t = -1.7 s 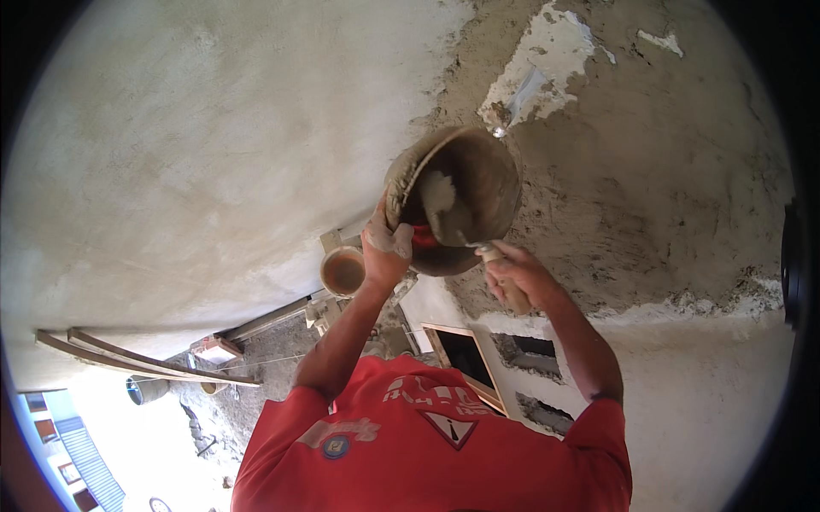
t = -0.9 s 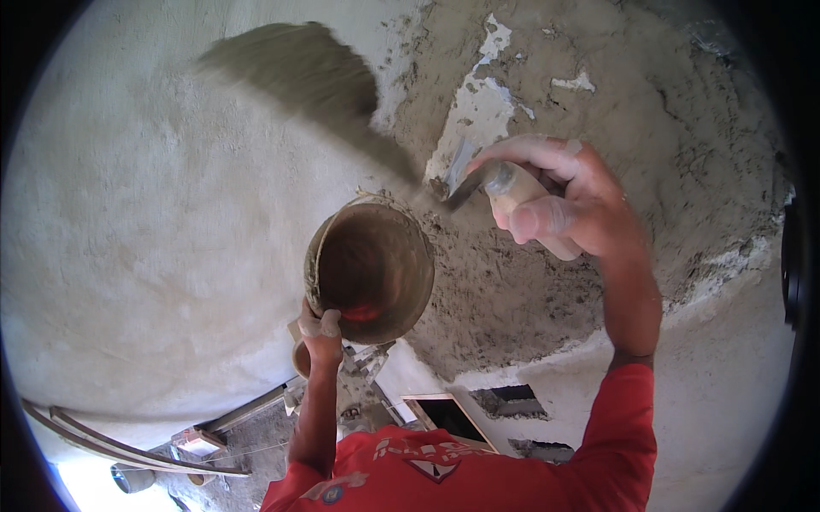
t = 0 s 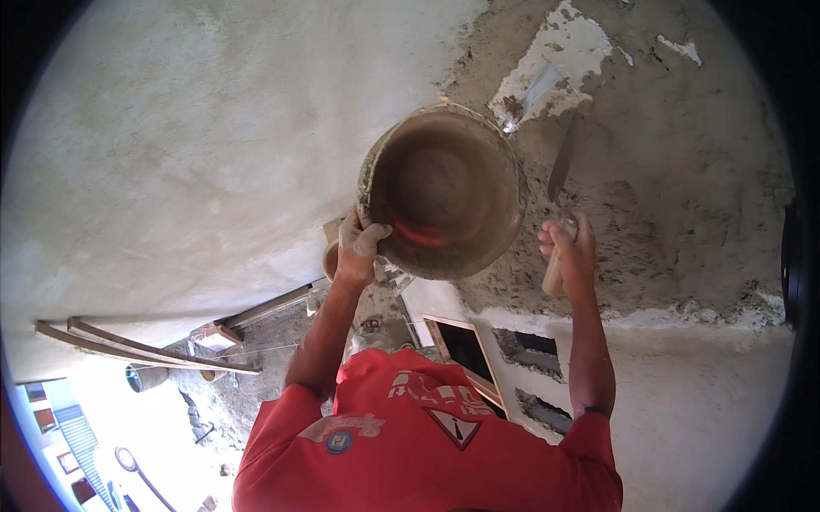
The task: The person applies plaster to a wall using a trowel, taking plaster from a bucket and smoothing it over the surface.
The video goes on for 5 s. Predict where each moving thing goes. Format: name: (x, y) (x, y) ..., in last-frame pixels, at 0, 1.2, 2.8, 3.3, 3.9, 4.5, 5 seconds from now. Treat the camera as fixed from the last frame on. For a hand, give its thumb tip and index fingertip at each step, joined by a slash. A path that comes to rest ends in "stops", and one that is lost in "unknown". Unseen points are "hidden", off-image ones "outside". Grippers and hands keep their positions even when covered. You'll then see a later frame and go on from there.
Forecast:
plaster-coated bucket with red inside: (442, 191) (415, 222) (434, 222) (454, 224) (436, 195) (431, 198) (433, 201)
wooden-handled trowel: (559, 205) (529, 229) (454, 264) (487, 232) (462, 233) (460, 203) (458, 245)
left hand: (386, 228)/(385, 199) (375, 243)/(373, 236) (385, 222)/(374, 220) (406, 214)/(393, 211) (394, 199)/(386, 190) (405, 207)/(393, 192) (401, 207)/(397, 194)
right hand: (553, 224)/(557, 213) (538, 261)/(539, 248) (470, 273)/(461, 256) (509, 263)/(502, 246) (474, 255)/(469, 242) (477, 233)/(468, 202) (474, 260)/(469, 252)

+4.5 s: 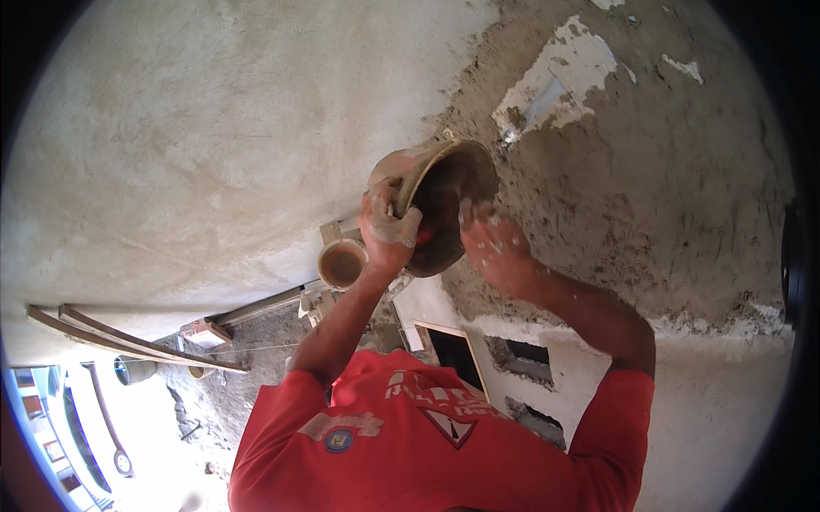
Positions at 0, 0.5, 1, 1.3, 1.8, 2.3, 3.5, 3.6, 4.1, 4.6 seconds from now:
plaster-coated bucket with red inside: (436, 202) (431, 205) (433, 190) (447, 189) (471, 189) (476, 188) (465, 188) (457, 175) (467, 211) (364, 257)
wooden-handled trowel: (463, 209) (458, 249) (500, 208) (464, 242) (480, 205) (499, 206) (459, 261) (470, 251) (536, 124) (697, 72)
left hand: (409, 210)/(398, 194) (406, 209)/(402, 196) (413, 199)/(407, 192) (409, 203)/(401, 200) (399, 187)/(396, 181) (416, 191)/(411, 188) (400, 190)/(390, 175) (374, 191)/(363, 170) (340, 229)/(334, 217) (334, 246)/(329, 239)
right hand: (478, 238)/(470, 208) (474, 265)/(469, 257) (512, 255)/(513, 239) (483, 271)/(481, 249) (509, 231)/(490, 206) (520, 239)/(506, 204) (487, 272)/(471, 268) (503, 268)/(489, 260) (591, 196)/(598, 146) (700, 87)/(698, 86)

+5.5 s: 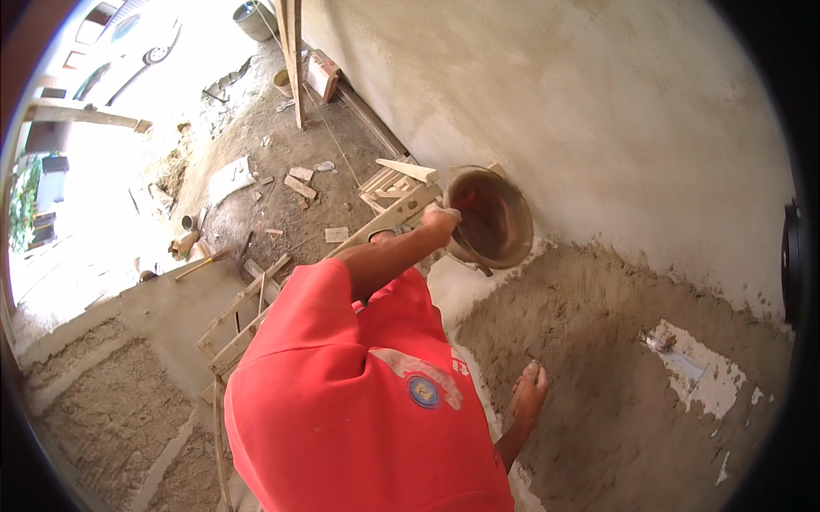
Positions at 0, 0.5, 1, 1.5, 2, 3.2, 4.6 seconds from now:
plaster-coated bucket with red inside: (487, 218) (280, 107) (381, 225) (381, 225) (381, 225) hidden hidden
wooden-handled trowel: (530, 358) (503, 353) (412, 387) (401, 387) (400, 393) (547, 382) (678, 374)
left hand: (458, 216)/(449, 211) (270, 173)/(258, 159) (399, 181)/(398, 178) (403, 191)/(409, 184) (393, 200)/(401, 190) (690, 168)/(703, 159) (721, 161)/(731, 126)
right hand: (528, 370)/(530, 365) (491, 356)/(496, 352) (414, 381)/(410, 384) (396, 387)/(391, 388) (393, 390)/(388, 394) (523, 404)/(534, 398) (662, 406)/(679, 386)

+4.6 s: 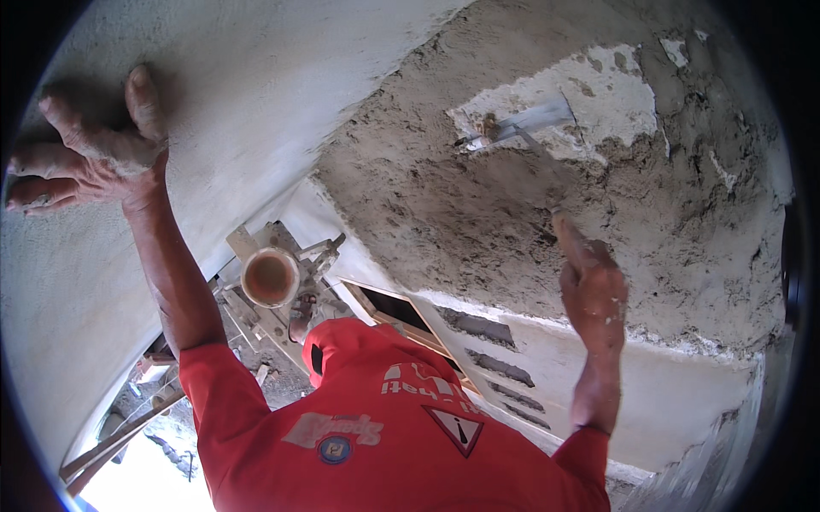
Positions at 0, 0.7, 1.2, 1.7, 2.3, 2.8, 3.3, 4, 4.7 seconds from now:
wooden-handled trowel: (551, 198) (551, 138) (558, 191) (561, 149) (550, 117) (556, 110) (545, 112) (570, 145) (536, 215)
right hand: (580, 265)/(570, 218) (608, 182)/(583, 163) (590, 256)/(584, 215) (592, 202)/(590, 174) (572, 138)/(591, 136) (590, 127)/(606, 119) (565, 133)/(591, 135) (601, 180)/(628, 176) (569, 275)/(557, 267)

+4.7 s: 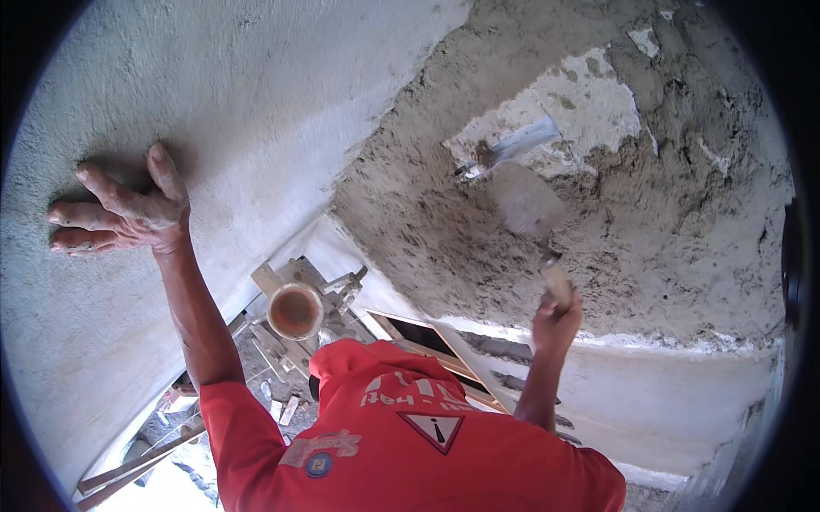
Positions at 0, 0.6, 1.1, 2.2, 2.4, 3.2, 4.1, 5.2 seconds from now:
wooden-handled trowel: (541, 234) (524, 199) (551, 172) (576, 204) (533, 172) (529, 198) (529, 175) (585, 169)
left hand: (162, 147)/(82, 162) (156, 147)/(74, 165) (173, 145)/(88, 153) (165, 139)/(81, 159) (168, 142)/(89, 154) (173, 142)/(87, 153) (166, 143)/(83, 157) (164, 136)/(89, 145)
right hand: (578, 290)/(565, 283) (508, 262)/(522, 244) (523, 222)/(540, 206) (526, 222)/(537, 215) (525, 223)/(537, 219) (510, 230)/(524, 219) (528, 228)/(541, 209) (639, 218)/(629, 180)

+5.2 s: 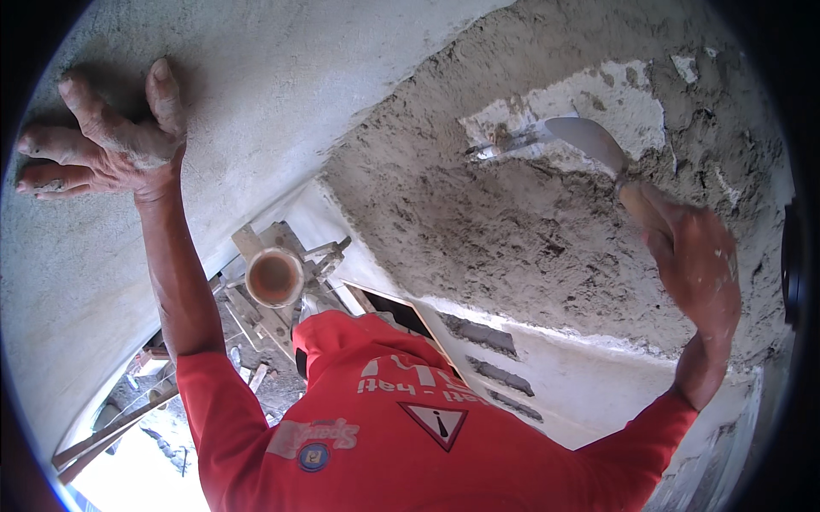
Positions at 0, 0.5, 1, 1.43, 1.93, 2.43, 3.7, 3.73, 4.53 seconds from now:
wooden-handled trowel: (618, 172) (553, 146) (576, 228) (452, 364) (400, 436) (394, 445) (356, 395) (361, 396) hidden
short white PVC pipe: hidden hidden hidden (385, 380) (385, 380) (385, 380) (385, 380) (385, 380) (414, 360)
right hand: (660, 228)/(657, 191) (600, 184)/(585, 164) (603, 289)/(598, 256) (449, 382)/(454, 380) (401, 434)/(401, 449) (392, 444)/(387, 456) (358, 385)/(351, 389) (364, 386)/(356, 389) (402, 371)/(408, 363)

